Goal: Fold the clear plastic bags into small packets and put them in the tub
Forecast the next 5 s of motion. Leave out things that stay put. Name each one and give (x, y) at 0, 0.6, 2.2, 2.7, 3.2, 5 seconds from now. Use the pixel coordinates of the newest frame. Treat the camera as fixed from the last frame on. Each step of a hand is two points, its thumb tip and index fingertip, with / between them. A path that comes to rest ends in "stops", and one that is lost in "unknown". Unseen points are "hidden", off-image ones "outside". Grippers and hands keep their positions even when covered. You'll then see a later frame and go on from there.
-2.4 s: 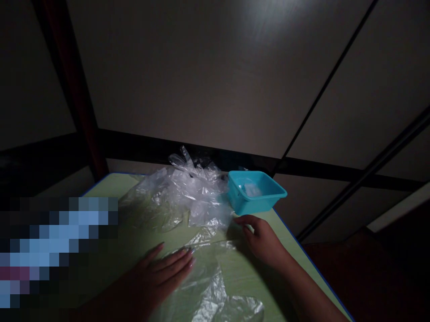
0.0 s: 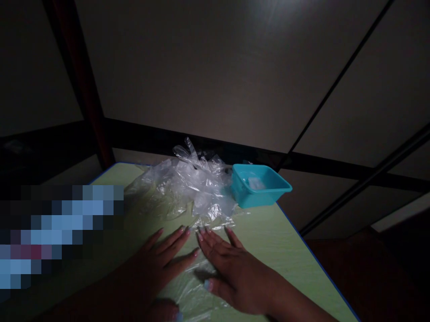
clear plastic glove-shaped bag: (202, 268) (201, 266) (189, 278) (189, 272) (192, 277) (201, 248)
left hand: (179, 317)/(198, 254) (179, 312)/(197, 250) (177, 278)/(193, 234) (179, 274)/(192, 236) outside/(197, 243) (156, 249)/(184, 234)
right hand: (207, 289)/(197, 237) (217, 263)/(216, 223) outside/(199, 257) outside/(182, 284) (213, 305)/(223, 266) (217, 266)/(213, 222)

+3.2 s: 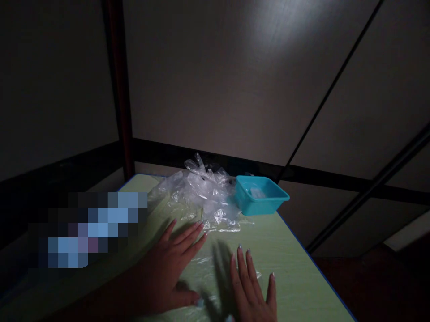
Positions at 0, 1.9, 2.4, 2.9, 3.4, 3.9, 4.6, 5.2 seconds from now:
clear plastic glove-shaped bag: (206, 268) (211, 250) (215, 254) (218, 259) (213, 261) (210, 266) stops
left hand: (195, 307)/(209, 240) (171, 250)/(194, 239) (186, 263)/(204, 257) unknown
right hand: (223, 295)/(231, 259) (225, 262)/(221, 226) (226, 269)/(214, 232) (225, 235)/(219, 217) (225, 216)/(223, 207) (221, 215)/(220, 215) (228, 236)/(229, 239) (228, 245)/(227, 248)

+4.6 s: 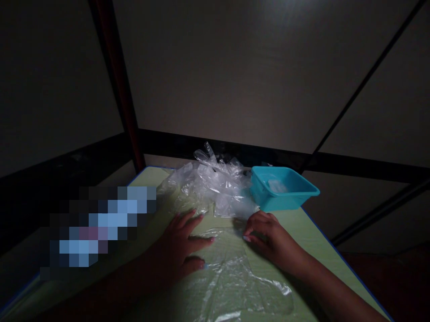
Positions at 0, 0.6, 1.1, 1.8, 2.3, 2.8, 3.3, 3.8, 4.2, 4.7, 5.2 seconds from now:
clear plastic glove-shaped bag: (227, 270) (227, 268) (226, 269) (225, 270) (224, 266) (224, 267) (221, 265) (219, 265) (221, 261) (223, 262) (223, 266)
left hand: (201, 263)/(214, 241) (201, 260)/(213, 240) (201, 257)/(212, 236) (199, 256)/(212, 238) (198, 256)/(211, 229) (198, 255)/(212, 230) (198, 255)/(211, 231) (198, 251)/(207, 223) (204, 276)/(217, 234) (205, 271)/(212, 233) (215, 268)/(225, 235)
right hand: (245, 236)/(246, 239) (245, 246)/(244, 248) (243, 248)/(243, 250) (246, 256)/(243, 261) (247, 255)/(243, 260) (248, 255)/(246, 262) (236, 260)/(224, 227) (237, 273)/(224, 236) (238, 279)/(225, 231) (254, 307)/(232, 247) (257, 313)/(234, 248)

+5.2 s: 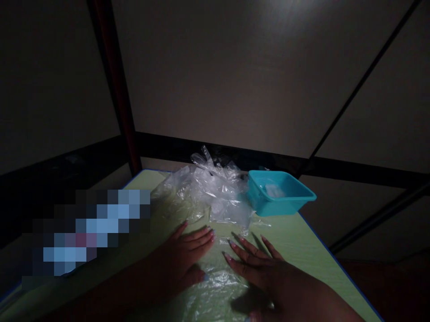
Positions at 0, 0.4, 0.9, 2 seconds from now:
left hand: (208, 277)/(219, 242) (207, 278)/(219, 241) (195, 294)/(207, 245) (206, 309)/(218, 245)
right hand: outside/(228, 256) (224, 279)/(215, 236) (226, 290)/(216, 243) (248, 321)/(230, 257)

